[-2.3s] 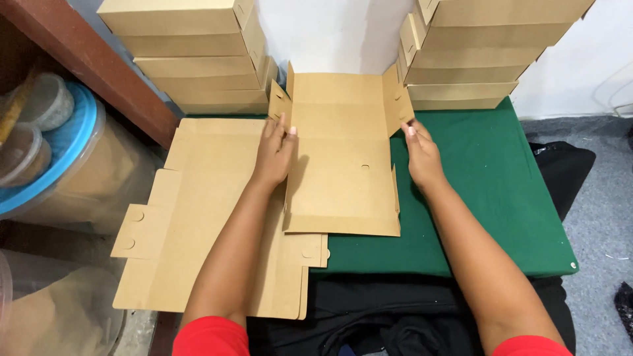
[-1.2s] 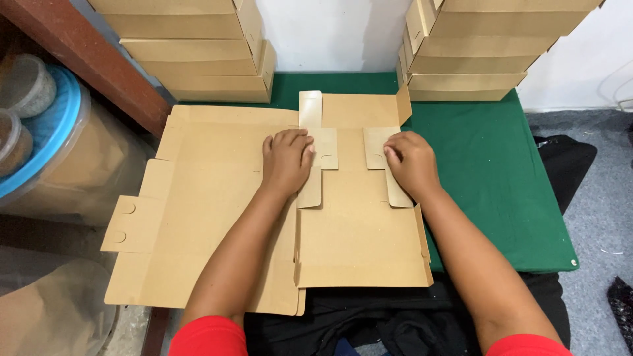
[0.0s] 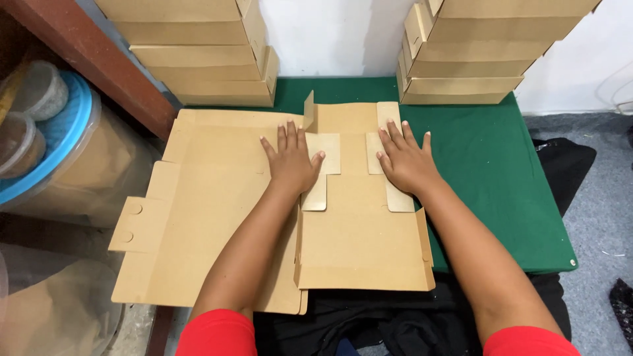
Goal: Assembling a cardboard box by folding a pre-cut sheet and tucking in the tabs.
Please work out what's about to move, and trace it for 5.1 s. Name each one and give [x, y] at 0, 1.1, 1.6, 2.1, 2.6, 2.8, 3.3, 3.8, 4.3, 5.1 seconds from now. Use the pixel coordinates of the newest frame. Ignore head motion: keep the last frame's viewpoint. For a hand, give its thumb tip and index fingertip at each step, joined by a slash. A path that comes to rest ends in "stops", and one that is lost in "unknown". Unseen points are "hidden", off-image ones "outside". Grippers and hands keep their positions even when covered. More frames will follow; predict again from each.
brown cardboard box blank with folded flaps: [359, 194] [330, 144] [340, 107] [340, 119] [345, 132] [347, 138] [339, 158] [344, 136] [344, 122] [343, 117]
left hand: [320, 151]/[299, 130] [222, 146]/[223, 142] [245, 143]/[265, 150] [282, 164]/[275, 162] [270, 152]/[253, 154] [269, 158]/[256, 145] [269, 202]/[276, 175] [288, 198]/[288, 164] [303, 179]/[264, 131] [396, 170]/[391, 173]
right hand: [380, 152]/[382, 132] [480, 121]/[452, 116] [429, 154]/[428, 136] [453, 120]/[455, 100] [412, 142]/[418, 154] [409, 156]/[402, 158] [405, 171]/[390, 156] [413, 149]/[394, 127] [407, 140]/[408, 129] [417, 150]/[415, 148]

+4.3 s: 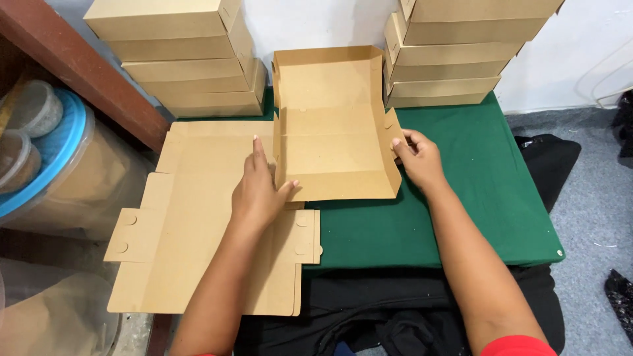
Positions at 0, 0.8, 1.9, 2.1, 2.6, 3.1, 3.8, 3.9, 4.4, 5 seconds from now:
brown cardboard box blank with folded flaps: [331, 127] [330, 122] [316, 106] [316, 108] [318, 91] [325, 87] [327, 89] [327, 89] [328, 95] [328, 95]
left hand: [294, 183]/[255, 139] [383, 170]/[378, 174] [367, 147]/[361, 150] [364, 139]/[361, 145] [369, 129]/[371, 132] [371, 128]/[372, 128] [370, 134]/[371, 134] [370, 134]/[371, 133] [372, 150]/[372, 138] [376, 153]/[375, 137]
right hand: [394, 141]/[395, 131] [404, 151]/[402, 149] [384, 148]/[388, 155] [379, 145]/[385, 154] [389, 129]/[389, 134] [385, 133]/[387, 138] [380, 141]/[384, 142] [381, 140]/[384, 142] [380, 144]/[382, 146] [382, 146]/[385, 149]

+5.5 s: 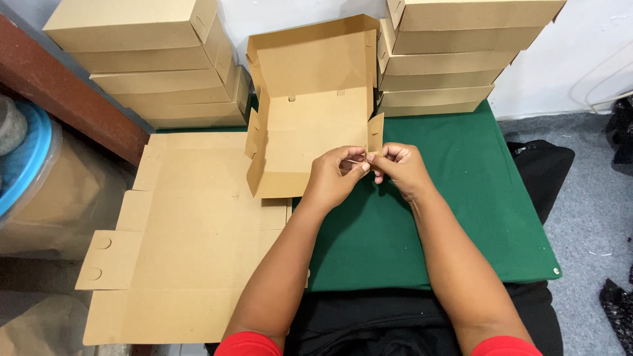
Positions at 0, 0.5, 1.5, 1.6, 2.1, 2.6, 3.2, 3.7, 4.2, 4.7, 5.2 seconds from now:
brown cardboard box blank with folded flaps: [313, 105] [310, 105] [312, 109] [311, 111] [305, 107] [311, 88] [315, 88] [313, 93] stops
left hand: [364, 168]/[361, 152] [364, 167]/[363, 150] [359, 161]/[361, 155] [369, 167]/[356, 160] [339, 148]/[340, 153] [351, 142]/[352, 144] [354, 144]/[355, 145] [356, 154]/[356, 147] stops
right hand: [370, 158]/[375, 164] [371, 160]/[375, 165] [367, 156]/[372, 163] [363, 161]/[370, 164] [369, 153]/[370, 155] [365, 151]/[365, 151] [367, 150]/[367, 153] [369, 148]/[370, 154] [365, 150]/[368, 157] [365, 151]/[369, 157] [378, 150]/[375, 151]

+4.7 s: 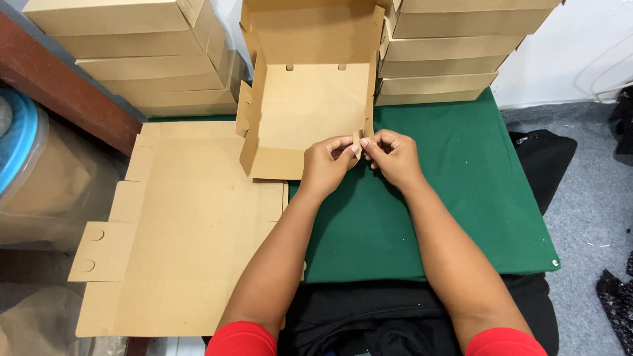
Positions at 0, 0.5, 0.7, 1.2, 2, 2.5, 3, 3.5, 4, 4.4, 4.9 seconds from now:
brown cardboard box blank with folded flaps: [311, 84] [310, 85] [311, 84] [310, 85] [309, 87] [308, 87] [301, 99] [303, 99] [316, 109] [307, 124] [300, 159]
left hand: [353, 150]/[353, 141] [353, 149]/[353, 139] [353, 147]/[352, 136] [347, 146]/[355, 134] [350, 152]/[354, 146] [354, 150]/[350, 143] [360, 151]/[369, 147] [354, 93]/[313, 35] [261, 109]/[236, 77] [242, 117]/[239, 72] [223, 135]/[197, 61]
right hand: [364, 143]/[367, 149] [377, 143]/[374, 143] [374, 145]/[371, 145] [371, 144]/[368, 145] [354, 152]/[363, 143] [368, 141]/[362, 144] [366, 145]/[371, 110] [384, 161]/[375, 107] [399, 160]/[387, 110] [338, 145]/[334, 102] [307, 171]/[275, 75]

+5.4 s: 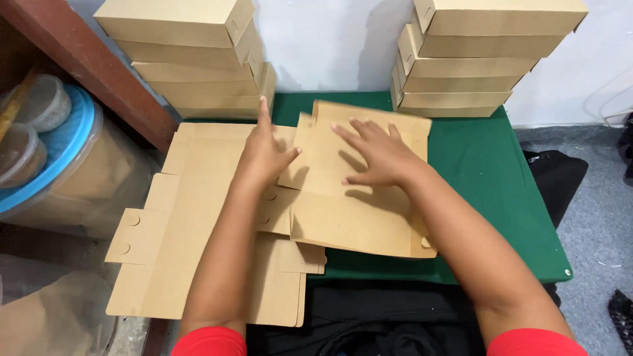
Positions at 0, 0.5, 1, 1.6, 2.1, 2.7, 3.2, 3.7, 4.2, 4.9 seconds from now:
brown cardboard box blank with folded flaps: [354, 180] [362, 181] [361, 181] [355, 192] [362, 201] [360, 181] [356, 163] [354, 164] [344, 148] [344, 158]
left hand: [297, 150]/[262, 100] [319, 147]/[280, 124] [307, 152]/[301, 111] [302, 122]/[332, 109] [326, 158]/[331, 134] [312, 136]/[311, 133] [314, 125]/[315, 119] [335, 124]/[332, 120] [349, 64]/[322, 84] [348, 77]/[324, 93]
right hand: [343, 183]/[335, 127] [363, 199]/[363, 140] [361, 191]/[367, 116] [345, 190]/[345, 119] [348, 189]/[341, 142] [413, 149]/[409, 142] [413, 131]/[406, 129] [397, 125]/[411, 130] [396, 95]/[416, 100] [409, 110]/[413, 108]

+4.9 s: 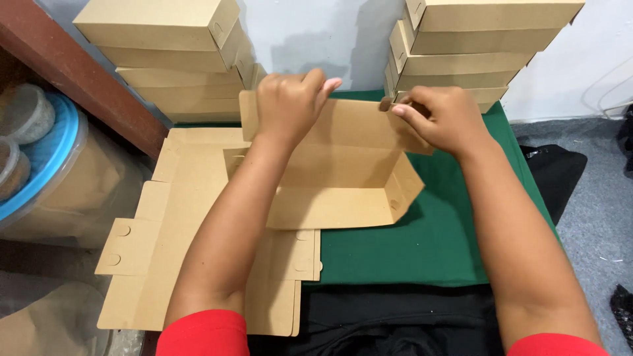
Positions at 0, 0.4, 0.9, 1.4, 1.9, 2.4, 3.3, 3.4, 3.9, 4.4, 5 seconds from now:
brown cardboard box blank with folded flaps: [334, 160] [331, 164] [332, 169] [333, 168] [337, 164] [335, 162] [315, 176] [313, 171] [315, 158] [314, 144] [335, 124]
left hand: [335, 75]/[310, 93] [337, 119]/[335, 85] [346, 148]/[343, 127] [347, 140]/[346, 129] [343, 135]/[336, 124] [339, 132]/[334, 127] [378, 107]/[366, 115] [375, 104]/[368, 111] [381, 117]/[376, 114] [382, 116]/[378, 118] [383, 148]/[379, 147]
right hand: [400, 108]/[405, 106] [404, 132]/[395, 112] [408, 145]/[418, 128] [405, 147]/[427, 123] [420, 154]/[419, 128] [423, 151]/[416, 137] [400, 156]/[385, 133] [405, 150]/[392, 126] [405, 146]/[408, 140] [402, 144]/[401, 147] [391, 150]/[394, 154]

